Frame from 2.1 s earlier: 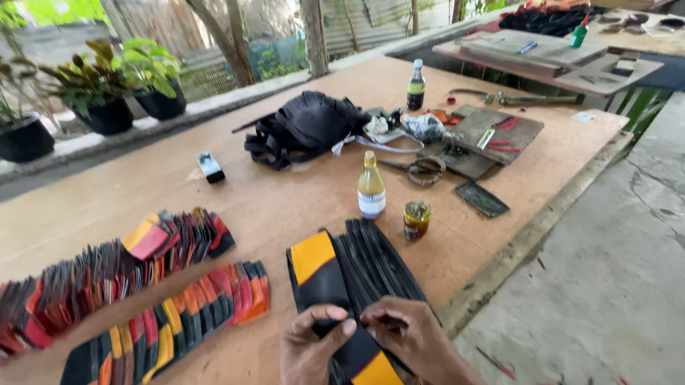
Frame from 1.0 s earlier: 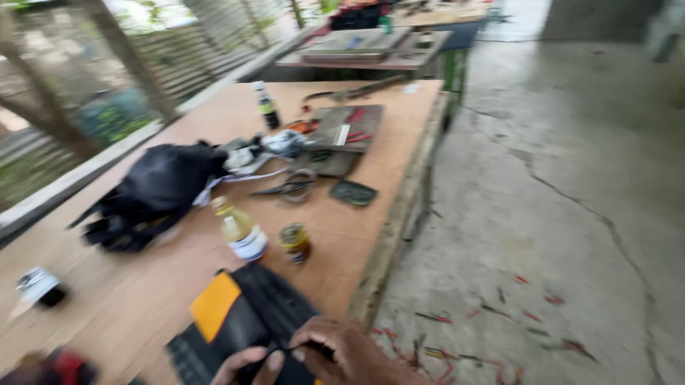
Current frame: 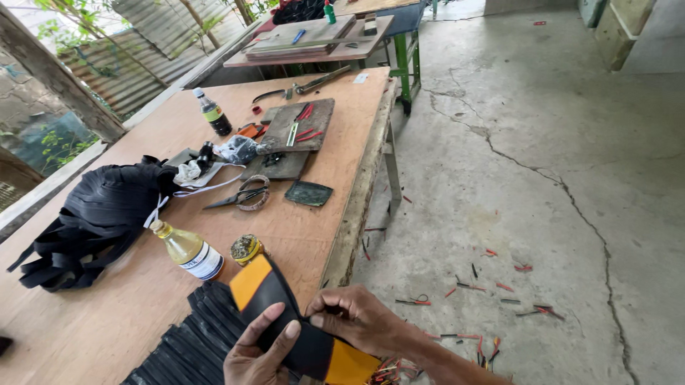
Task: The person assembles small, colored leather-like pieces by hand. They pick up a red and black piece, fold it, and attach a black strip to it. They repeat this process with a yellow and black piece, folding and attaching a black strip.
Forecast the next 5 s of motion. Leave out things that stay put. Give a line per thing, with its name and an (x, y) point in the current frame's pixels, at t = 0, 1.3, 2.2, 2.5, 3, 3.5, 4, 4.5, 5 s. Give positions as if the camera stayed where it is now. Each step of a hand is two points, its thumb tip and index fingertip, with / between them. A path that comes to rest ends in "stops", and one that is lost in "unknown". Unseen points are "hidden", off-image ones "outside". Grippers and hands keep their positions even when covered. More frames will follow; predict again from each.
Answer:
yellow and black leather piece with black edge strip: (294, 329) (281, 339) (259, 343) (257, 348) (258, 363) (258, 358) (252, 362) (261, 361) (251, 357)
left hand: (294, 329)/(283, 312) (281, 330)/(267, 313) (273, 333)/(252, 311) (272, 350)/(250, 323) (272, 349)/(259, 343) (277, 352)/(257, 331) (273, 358)/(252, 339) (266, 355)/(253, 333) (266, 350)/(246, 328)
right hand: (312, 321)/(316, 322) (299, 326)/(305, 328) (291, 340)/(293, 339) (288, 342)/(289, 340) (286, 349)/(285, 344) (289, 350)/(287, 345) (282, 359)/(282, 349) stops

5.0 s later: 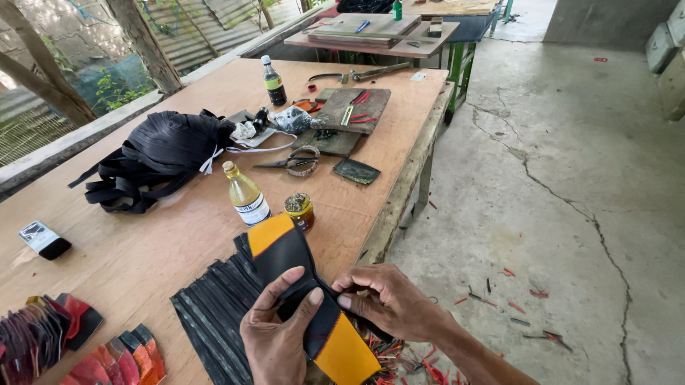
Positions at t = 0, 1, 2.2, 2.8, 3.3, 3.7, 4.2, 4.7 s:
yellow and black leather piece with black edge strip: (305, 296) (304, 296) (300, 287) (297, 284) (281, 286) (261, 285) (251, 282) (233, 303)
left hand: (318, 295)/(301, 273) (323, 296)/(309, 278) (325, 289)/(299, 260) (327, 292)/(291, 256) (316, 291)/(278, 257) (295, 289)/(253, 255) (289, 286)/(242, 250) (263, 297)/(209, 266)
right hand: (338, 299)/(339, 296) (337, 299)/(336, 294) (339, 290)/(335, 287) (343, 293)/(341, 292) (339, 297)/(336, 295) (322, 297)/(323, 300) (323, 298)/(323, 301) (308, 310)/(306, 310)

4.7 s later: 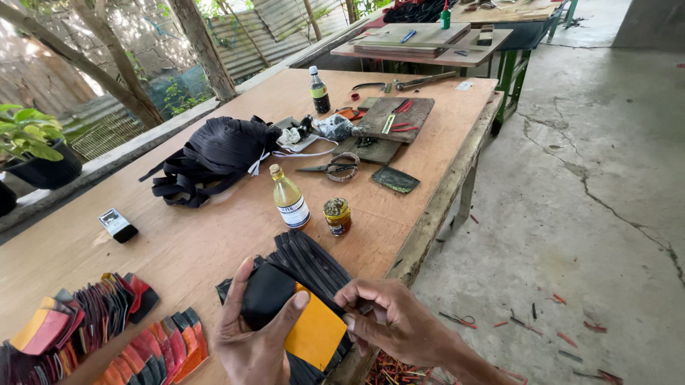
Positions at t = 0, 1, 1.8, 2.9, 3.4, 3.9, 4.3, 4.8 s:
yellow and black leather piece with black edge strip: (276, 299) (272, 310) (274, 281) (155, 224) (189, 191) (232, 191) (243, 203) (221, 225)
left hand: (303, 297)/(257, 263) (278, 300)/(256, 295) (292, 287)/(275, 276) (194, 237)/(172, 218) (225, 215)/(207, 187) (262, 213)/(243, 187) (275, 217)/(255, 197) (257, 227)/(233, 205)
right hand: (344, 313)/(342, 314) (325, 324)/(317, 319) (303, 280)/(297, 270) (225, 234)/(224, 233) (245, 202)/(245, 201) (267, 200)/(271, 197) (291, 216)/(290, 215) (276, 239)/(275, 234)

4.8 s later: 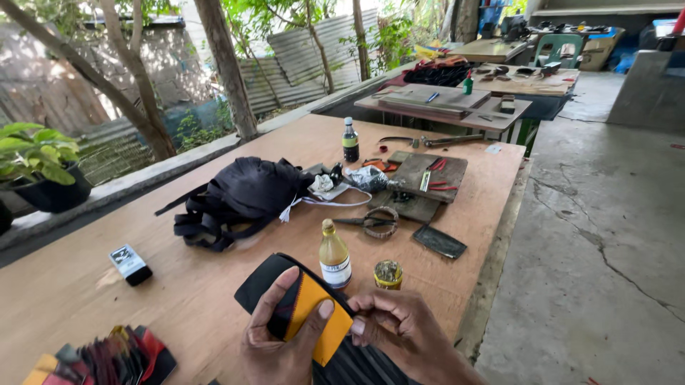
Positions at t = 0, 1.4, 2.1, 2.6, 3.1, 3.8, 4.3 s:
yellow and black leather piece with black edge strip: (289, 302) outside outside outside outside outside outside
left hand: (327, 306)/(298, 277) outside outside outside outside outside outside
right hand: (355, 324)/(350, 316) outside outside outside outside outside outside

